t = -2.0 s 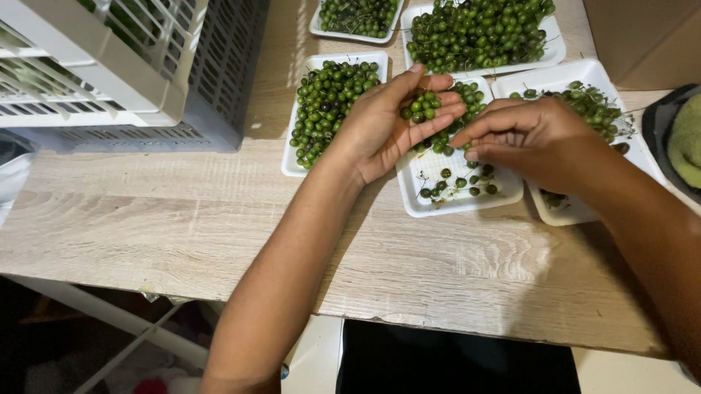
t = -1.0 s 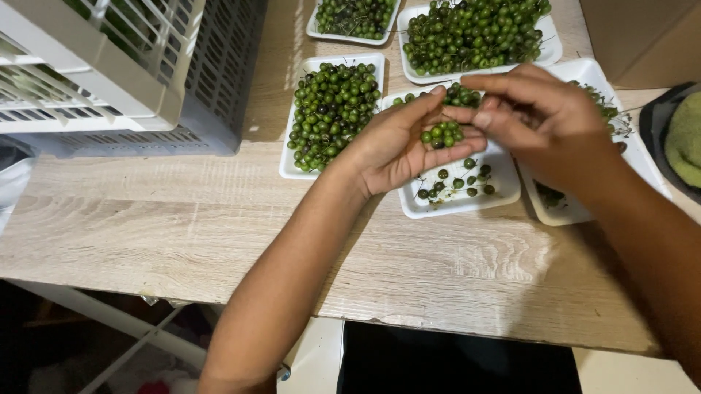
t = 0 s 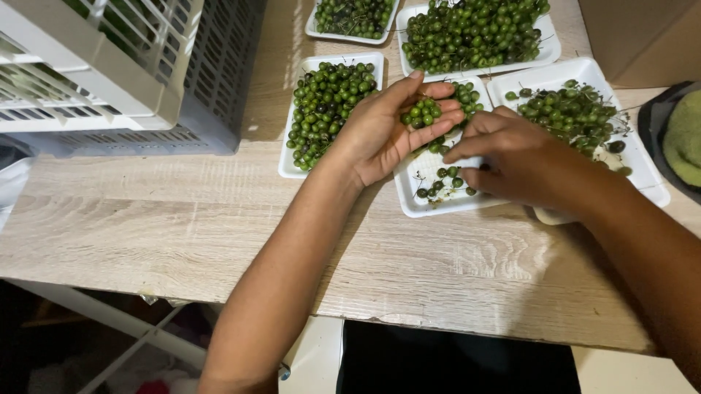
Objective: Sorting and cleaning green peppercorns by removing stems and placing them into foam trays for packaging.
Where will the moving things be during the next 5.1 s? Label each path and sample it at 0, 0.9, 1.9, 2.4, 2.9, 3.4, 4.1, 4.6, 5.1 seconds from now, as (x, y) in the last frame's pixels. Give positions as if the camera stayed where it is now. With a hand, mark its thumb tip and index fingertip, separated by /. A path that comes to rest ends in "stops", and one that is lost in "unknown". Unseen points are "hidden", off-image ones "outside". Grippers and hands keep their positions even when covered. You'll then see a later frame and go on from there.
right hand: (465, 181)/(446, 162) (468, 157)/(465, 159) (440, 179)/(432, 167) (465, 174)/(454, 175) (471, 168)/(458, 173) (483, 160)/(450, 145) (458, 184)/(458, 181) (475, 159)/(443, 149) (460, 167)/(461, 158)

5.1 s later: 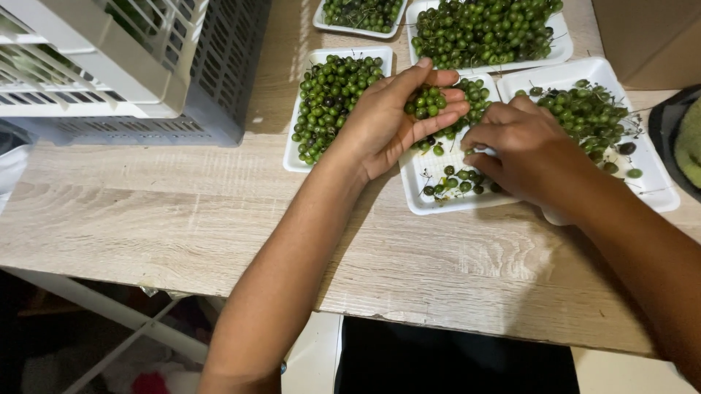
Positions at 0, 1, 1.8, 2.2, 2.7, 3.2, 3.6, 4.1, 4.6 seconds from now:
handful of green peppercorns: (426, 103) (422, 102) (438, 117) (452, 131) (424, 95) (426, 99) (425, 99) (426, 99) (450, 128)
single green peppercorn: hidden hidden hidden hidden hidden (464, 158) (464, 158) (475, 126) (473, 113)
left hand: (428, 61)/(457, 80) (423, 62)/(448, 78) (437, 69)/(467, 101) (445, 73)/(473, 100) (405, 47)/(445, 70) (411, 50)/(436, 66) (414, 50)/(442, 69) (414, 52)/(446, 73) (450, 84)/(472, 105)
right hand: (468, 165)/(469, 156) (457, 161)/(452, 159) (481, 123)/(473, 109) (481, 124)/(466, 97) (515, 120)/(493, 102) (500, 144)/(485, 134) (479, 169)/(453, 150) (488, 144)/(479, 129) (489, 116)/(477, 97)

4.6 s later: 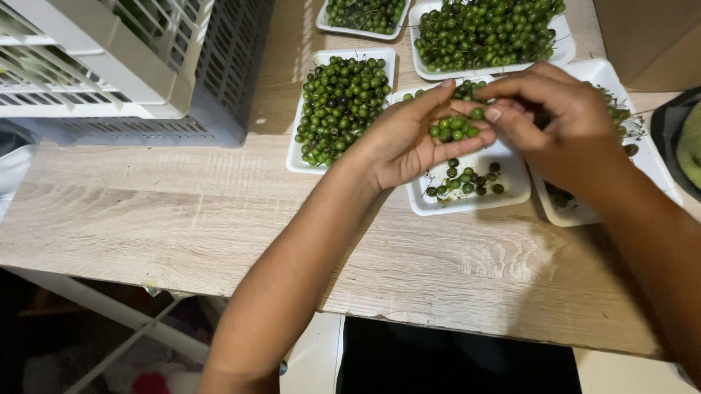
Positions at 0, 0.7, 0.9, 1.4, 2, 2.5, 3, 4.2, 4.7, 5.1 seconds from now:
handful of green peppercorns: (453, 128) (439, 107) (439, 107) (437, 105) (436, 105) (446, 119) (457, 131) (422, 86) stops
single green peppercorn: hidden hidden hidden hidden (457, 159) (483, 125) (466, 117) hidden hidden hidden
left hand: (454, 84)/(476, 106) (437, 69)/(458, 81) (437, 69)/(455, 81) (437, 66)/(461, 80) (435, 66)/(457, 80) (448, 79)/(465, 101) (458, 94)/(473, 112) (410, 54)/(443, 63) stops
right hand: (493, 116)/(481, 97) (475, 177)/(470, 173) (475, 183)/(480, 185) (459, 172)/(449, 159) (467, 168)/(458, 168) (495, 128)/(481, 127) (484, 129)/(488, 120) (502, 119)/(493, 103) (459, 166)/(440, 151) (440, 178)/(436, 168)

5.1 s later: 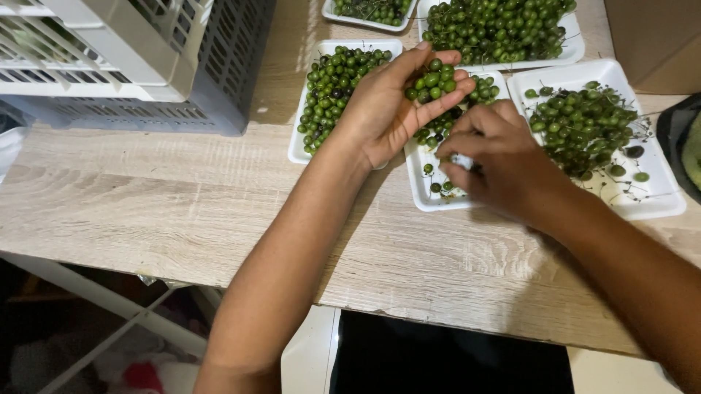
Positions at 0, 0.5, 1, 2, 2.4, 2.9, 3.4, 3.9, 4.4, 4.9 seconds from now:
handful of green peppercorns: (432, 82) (431, 80) (431, 83) (468, 128) (452, 100) (443, 90) stops
left hand: (426, 44)/(455, 59) (424, 41)/(455, 55) (424, 45)/(455, 60) (470, 91)/(483, 106) (449, 63)/(474, 86) (437, 53)/(464, 68) stops
right hand: (446, 174)/(442, 164) (438, 181)/(427, 163) (452, 164)/(440, 154) (502, 113)/(485, 107) (508, 138)/(491, 126) (513, 132)/(505, 133) (489, 154)/(474, 149) (514, 130)/(507, 138) (496, 153)/(478, 146) (480, 169)/(470, 167)

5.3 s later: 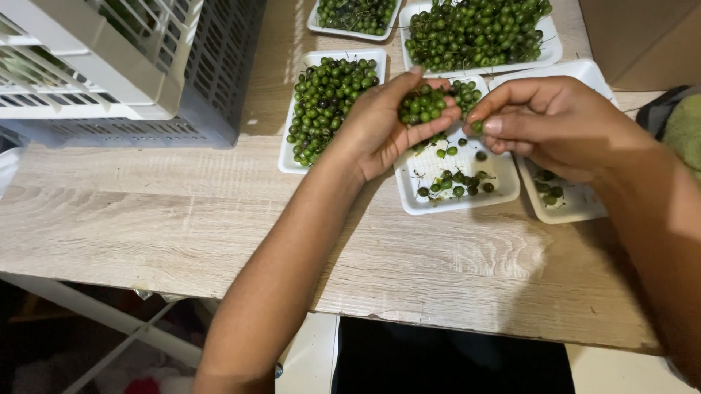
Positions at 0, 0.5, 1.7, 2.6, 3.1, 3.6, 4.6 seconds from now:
handful of green peppercorns: (422, 105) (452, 145) (418, 101) (428, 113) (449, 135) (423, 104) (422, 102)
left hand: (420, 71)/(443, 87) (454, 100)/(478, 117) (405, 60)/(425, 73) (423, 71)/(439, 85) (450, 101)/(471, 109) (415, 69)/(436, 82) (416, 66)/(439, 77)
right hand: (491, 131)/(472, 121) (470, 141)/(456, 122) (467, 157)/(460, 147) (476, 121)/(468, 105) (468, 123)/(459, 98) (489, 173)/(485, 184) (474, 172)/(448, 165)

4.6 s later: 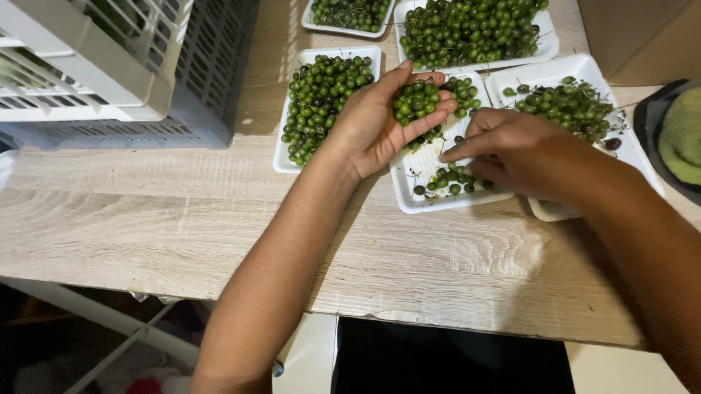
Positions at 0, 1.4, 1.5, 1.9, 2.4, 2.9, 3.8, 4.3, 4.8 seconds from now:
handful of green peppercorns: (416, 101) (412, 98) (411, 97) (386, 77) (388, 81) (390, 82) (389, 85) (391, 85) (407, 98)
left hand: (409, 64)/(433, 76) (404, 60)/(435, 76) (402, 58)/(433, 74) (369, 41)/(409, 52) (371, 43)/(407, 56) (375, 46)/(409, 57) (375, 46)/(411, 59) (380, 48)/(414, 61) (398, 62)/(428, 78)
right hand: (469, 171)/(443, 164) (461, 162)/(448, 165) (467, 162)/(436, 157) (469, 160)/(428, 124) (461, 109)/(500, 117) (447, 148)/(431, 140) (433, 170)/(430, 172) (410, 157)/(407, 142) (445, 126)/(436, 115)

